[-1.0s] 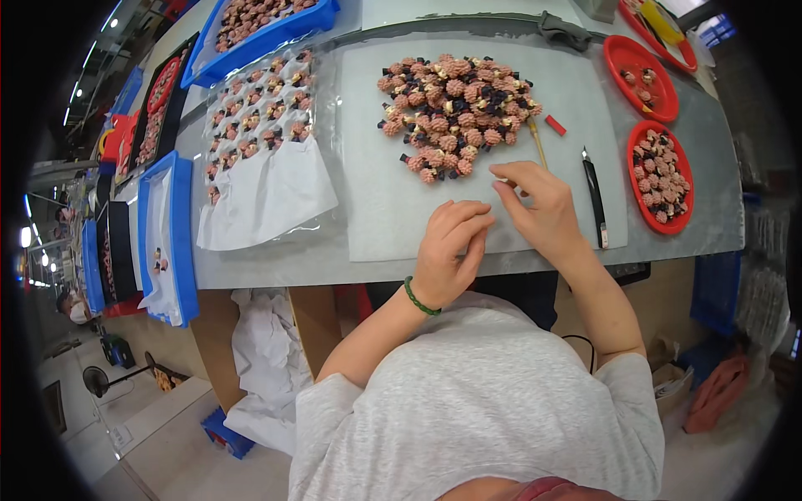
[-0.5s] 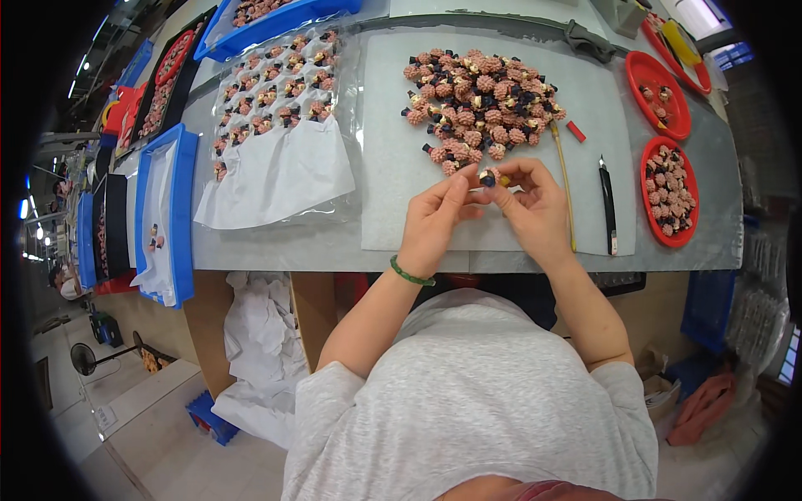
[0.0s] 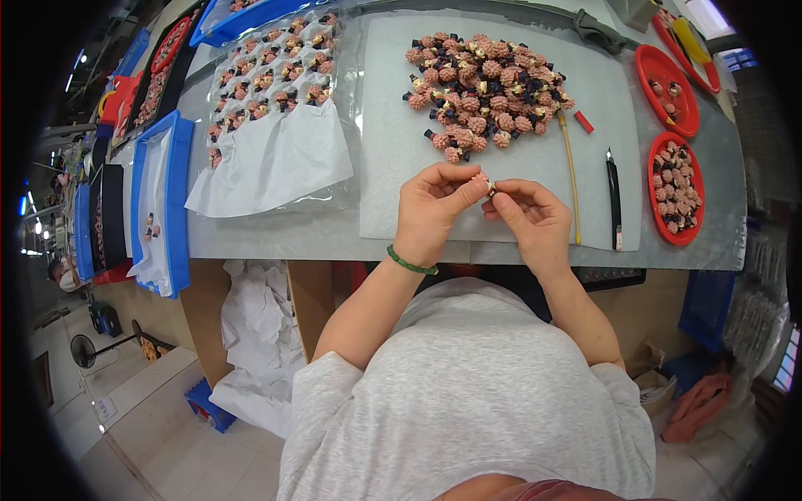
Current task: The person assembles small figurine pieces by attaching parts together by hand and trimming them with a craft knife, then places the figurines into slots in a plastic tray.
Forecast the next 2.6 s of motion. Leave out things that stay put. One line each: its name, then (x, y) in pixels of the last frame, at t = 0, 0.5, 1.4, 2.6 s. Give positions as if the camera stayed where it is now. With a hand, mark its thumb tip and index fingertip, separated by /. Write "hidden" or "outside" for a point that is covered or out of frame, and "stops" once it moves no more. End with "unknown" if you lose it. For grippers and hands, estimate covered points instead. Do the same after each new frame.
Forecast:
small pink and navy figurine: (485, 187) (487, 186) (454, 187) (456, 186)
small pink and navy figurine: (503, 138) (503, 138) (499, 140) (487, 184)
right hand: (500, 200)/(498, 182) (497, 203)/(511, 177) (505, 151)/(508, 137) (504, 197)/(512, 165)

